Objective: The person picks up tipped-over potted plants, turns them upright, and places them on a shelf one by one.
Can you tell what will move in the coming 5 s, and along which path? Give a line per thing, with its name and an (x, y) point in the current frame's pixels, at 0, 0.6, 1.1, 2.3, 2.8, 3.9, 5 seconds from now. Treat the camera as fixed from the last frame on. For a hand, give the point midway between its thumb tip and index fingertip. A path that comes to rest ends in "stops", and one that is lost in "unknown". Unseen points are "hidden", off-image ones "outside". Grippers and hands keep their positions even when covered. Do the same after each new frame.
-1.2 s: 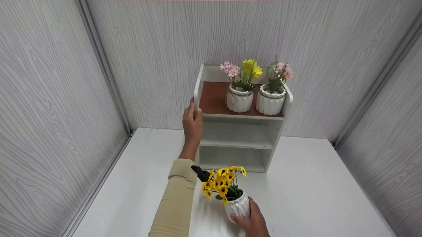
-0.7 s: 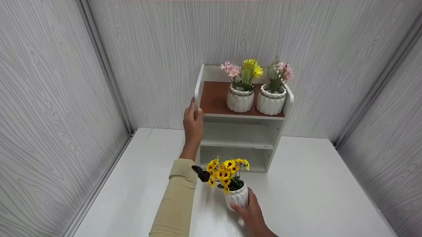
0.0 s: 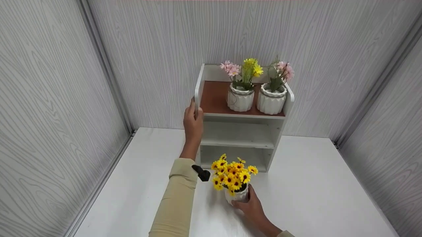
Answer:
white pot with yellow sunflowers: (236, 190) (238, 189) (238, 189) (237, 186) (236, 163) (218, 111) (216, 102)
right hand: (236, 187) (236, 189) (237, 186) (236, 177) (235, 154) (216, 102) (213, 91)

